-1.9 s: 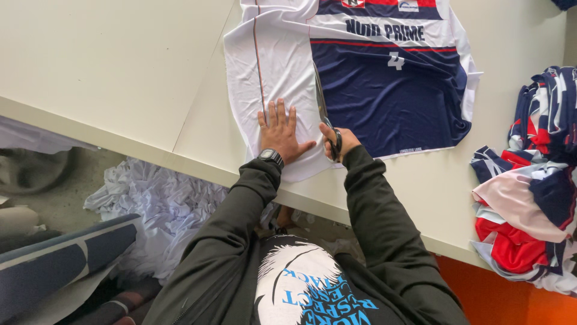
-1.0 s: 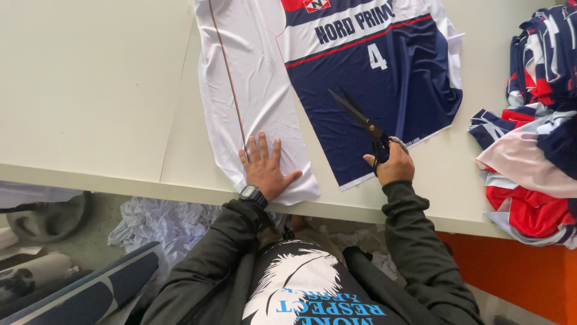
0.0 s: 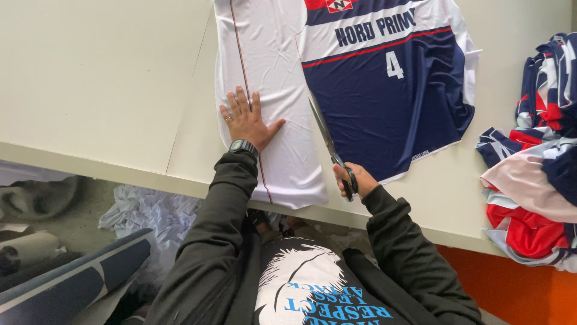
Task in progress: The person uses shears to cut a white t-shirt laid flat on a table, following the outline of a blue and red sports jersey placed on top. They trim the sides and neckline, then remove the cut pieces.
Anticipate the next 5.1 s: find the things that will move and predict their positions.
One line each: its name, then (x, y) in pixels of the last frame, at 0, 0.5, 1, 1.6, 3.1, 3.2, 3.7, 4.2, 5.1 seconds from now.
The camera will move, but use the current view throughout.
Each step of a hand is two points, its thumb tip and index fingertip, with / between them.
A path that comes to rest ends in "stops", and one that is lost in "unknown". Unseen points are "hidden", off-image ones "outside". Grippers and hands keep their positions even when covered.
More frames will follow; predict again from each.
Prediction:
large black-handled shears: (332, 149) (322, 126) (319, 115) (317, 117) (309, 99) (308, 98) (305, 80) (302, 74) (372, 158)
left hand: (283, 123)/(254, 92) (284, 123)/(253, 92) (283, 123)/(253, 92) (283, 122)/(252, 92) (280, 122)/(250, 92) (279, 122)/(250, 91) (278, 121)/(249, 90) (279, 120)/(249, 91) (291, 135)/(271, 103)
right hand: (336, 164)/(338, 178) (325, 135)/(326, 152) (324, 125)/(325, 144) (316, 130)/(322, 145) (306, 107)/(312, 124) (304, 108)/(312, 123) (306, 86)/(308, 108) (302, 82)/(307, 103) (365, 180)/(387, 161)

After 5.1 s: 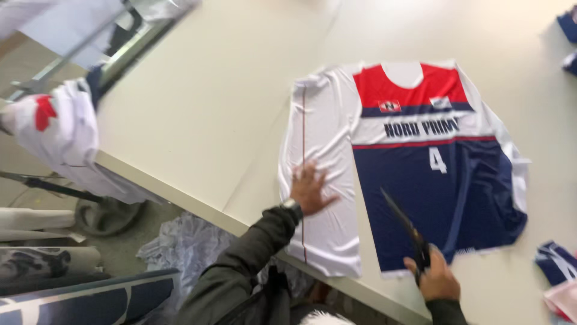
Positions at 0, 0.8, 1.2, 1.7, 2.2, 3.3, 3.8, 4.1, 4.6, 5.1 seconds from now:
large black-handled shears: (414, 237) (545, 274) (502, 271) (515, 285) (512, 304) (390, 317) (394, 292) (395, 284) (398, 280) (399, 281)
navy, red and white jersey panel: (426, 153) (453, 185) (452, 191) (467, 195) (473, 200) (450, 209) stops
white fabric piece with thin red stripe: (320, 172) (324, 157) (326, 205) (338, 215) stops
left hand: (338, 199)/(325, 169) (298, 138)/(291, 121) (321, 239)/(313, 207) (316, 222)/(324, 181) (387, 157)/(379, 141) (363, 232)/(356, 200) stops
right hand: (405, 257)/(429, 242) (502, 299)/(538, 312) (486, 306)/(520, 313) (493, 314)/(525, 322) outside outside (397, 311)/(379, 322) (398, 300)/(381, 312) (400, 298)/(385, 311) (396, 297)/(388, 316)

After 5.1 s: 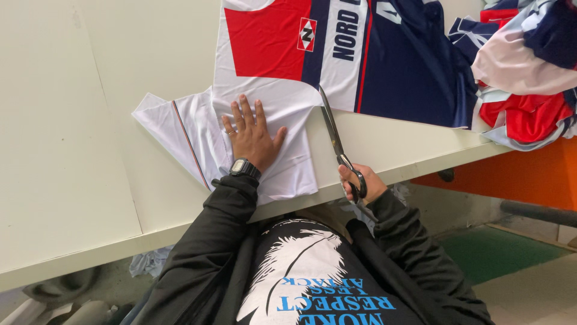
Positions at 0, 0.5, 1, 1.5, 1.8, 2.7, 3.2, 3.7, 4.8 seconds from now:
large black-handled shears: (338, 147) (340, 152) (336, 149) (335, 147) (334, 147) (325, 131) (324, 129) (325, 126) (323, 102)
left hand: (283, 129)/(255, 101) (277, 132)/(249, 103) (267, 134)/(239, 105) (260, 137)/(233, 108) (256, 140)/(227, 113) (258, 132)/(220, 121) (257, 131)/(219, 120) (257, 131)/(220, 120) (260, 125)/(225, 119)
right hand: (341, 165)/(344, 182) (343, 168)/(348, 182) (341, 169)/(349, 180) (342, 168)/(353, 176) (346, 168)/(356, 175) (339, 151)/(351, 155) (338, 146)/(351, 152) (341, 144)/(354, 147) (347, 114)/(363, 113)

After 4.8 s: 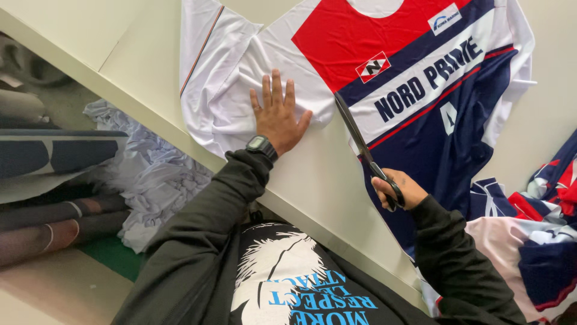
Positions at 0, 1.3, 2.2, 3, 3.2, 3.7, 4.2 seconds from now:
large black-handled shears: (364, 152) (365, 142) (371, 136) (358, 120) stops
right hand: (371, 179)/(379, 189) (369, 164)/(382, 173) (376, 162)/(388, 167) (367, 140)/(379, 152) (365, 140)/(378, 151) (366, 140)/(379, 148) (371, 138)/(385, 147)

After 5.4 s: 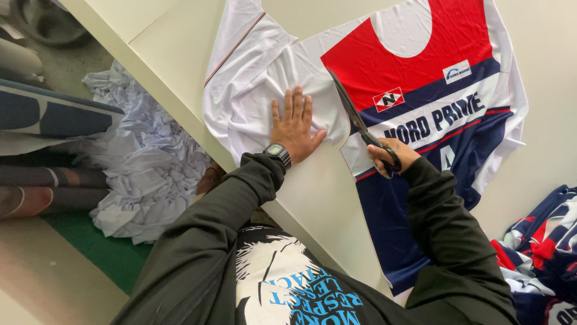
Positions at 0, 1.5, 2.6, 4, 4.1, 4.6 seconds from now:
large black-handled shears: (360, 125) (354, 107) (354, 100) (417, 251) (426, 239) (502, 166)
navy, red and white jersey panel: (433, 144) (433, 144) (433, 144) (395, 197) (390, 196) (433, 154)
white fabric piece with thin red stripe: (269, 97) (269, 97) (255, 86) hidden hidden hidden
left hand: (323, 132)/(307, 95) (325, 131)/(309, 93) (301, 133)/(295, 117) (340, 144)/(355, 107) (353, 140)/(376, 102) (407, 61)/(417, 14)
right hand: (368, 146)/(374, 157) (360, 129)/(369, 142) (362, 118)/(368, 134) (386, 266)/(409, 276) (401, 252)/(427, 263) (470, 185)/(499, 194)

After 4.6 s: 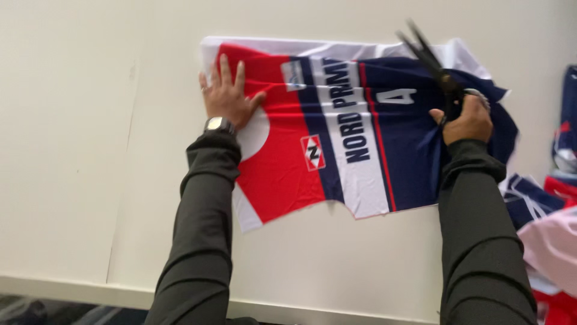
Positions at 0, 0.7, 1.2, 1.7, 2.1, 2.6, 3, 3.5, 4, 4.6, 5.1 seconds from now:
large black-handled shears: (442, 77) (336, 284) (300, 264) (293, 260) (290, 259) (286, 262) (288, 262) (282, 250) (274, 245) (267, 246) (264, 231)
navy, red and white jersey panel: (371, 122) (382, 135) stops
left hand: (265, 94)/(242, 62) (255, 230)/(253, 218) (255, 223)/(251, 214) (253, 224)/(250, 218) (253, 224)/(250, 217) (252, 224)/(248, 217) (251, 224)/(248, 217) (252, 224)/(248, 215) (250, 225)/(247, 216) (247, 224)/(245, 219) (243, 225)/(242, 219)
right hand: (433, 115)/(465, 101) (343, 319)/(345, 317) (306, 293)/(312, 297) (297, 286)/(305, 292) (295, 286)/(302, 292) (290, 288)/(300, 298) (289, 288)/(300, 296) (286, 275)/(296, 285) (276, 269)/(289, 278) (270, 271)/(283, 281) (268, 252)/(280, 263)

